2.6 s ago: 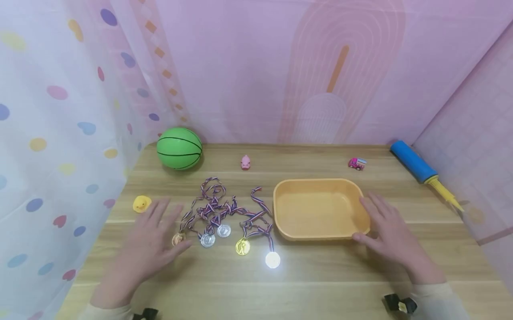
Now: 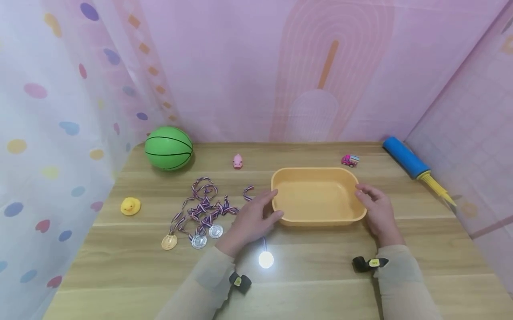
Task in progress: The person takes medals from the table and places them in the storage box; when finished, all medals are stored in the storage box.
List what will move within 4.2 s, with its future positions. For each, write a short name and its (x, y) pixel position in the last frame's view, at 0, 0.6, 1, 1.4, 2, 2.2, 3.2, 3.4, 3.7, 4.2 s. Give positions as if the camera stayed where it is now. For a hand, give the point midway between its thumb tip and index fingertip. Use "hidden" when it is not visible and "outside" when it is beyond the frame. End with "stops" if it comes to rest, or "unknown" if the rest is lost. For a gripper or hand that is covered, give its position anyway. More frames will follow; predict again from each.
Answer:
left hand: (268, 199) (265, 198) (254, 218) (253, 254) (254, 258) (253, 257) (253, 251) (253, 250) (254, 248) (257, 243)

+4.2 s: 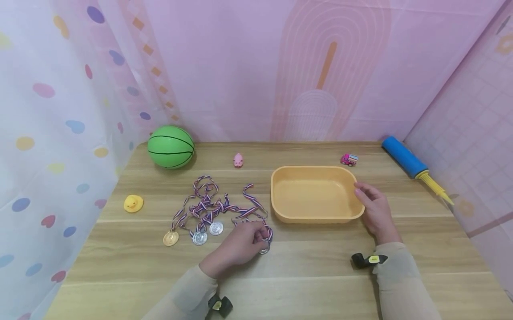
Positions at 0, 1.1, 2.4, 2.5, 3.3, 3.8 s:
silver medal with striped ribbon: (263, 247) (244, 213) (232, 173) (232, 170) (245, 173) (234, 147)
gold medal with striped ribbon: hidden (236, 243) (236, 224) (240, 221) (250, 219) (250, 219)
left hand: (256, 240) (233, 207) (219, 166) (219, 164) (231, 167) (221, 141)

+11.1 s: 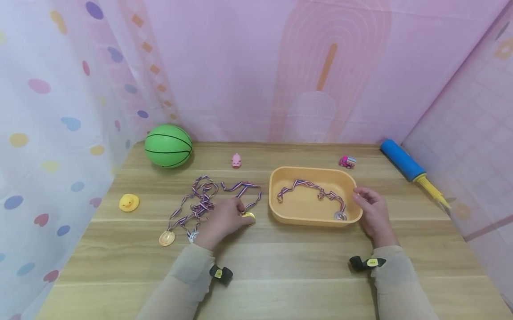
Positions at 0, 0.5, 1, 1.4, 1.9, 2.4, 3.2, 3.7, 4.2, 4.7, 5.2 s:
orange plastic storage box: (315, 196) (315, 196) (315, 196) (315, 196) (315, 196) (315, 196) (315, 196) (315, 196) (310, 204) (301, 211) (301, 210)
gold medal with striped ribbon: (248, 217) (247, 217) (248, 217) (248, 215) (249, 215) (246, 208) (243, 204) (244, 201) (241, 196) (238, 185) (274, 159)
left hand: (239, 217) (238, 218) (240, 216) (240, 212) (239, 205) (236, 199) (233, 194) (232, 191) (229, 186) (225, 174) (259, 148)
right hand: (340, 190) (340, 191) (339, 191) (340, 191) (340, 191) (339, 190) (339, 190) (339, 192) (335, 197) (326, 200) (325, 199)

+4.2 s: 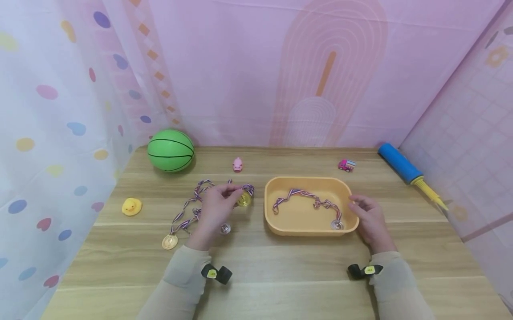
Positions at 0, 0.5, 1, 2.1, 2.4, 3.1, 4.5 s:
orange plastic storage box: (311, 206) (302, 213) stops
gold medal with striped ribbon: (244, 199) (240, 188) (276, 162) (309, 192) (304, 208) (258, 178) (317, 228)
left hand: (231, 189) (227, 178) (262, 152) (298, 182) (291, 198) (246, 169) (299, 219)

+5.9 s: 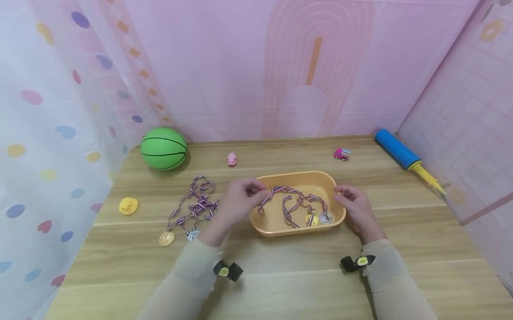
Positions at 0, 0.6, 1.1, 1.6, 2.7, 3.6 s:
left hand: (256, 193) (202, 212) (211, 220) stops

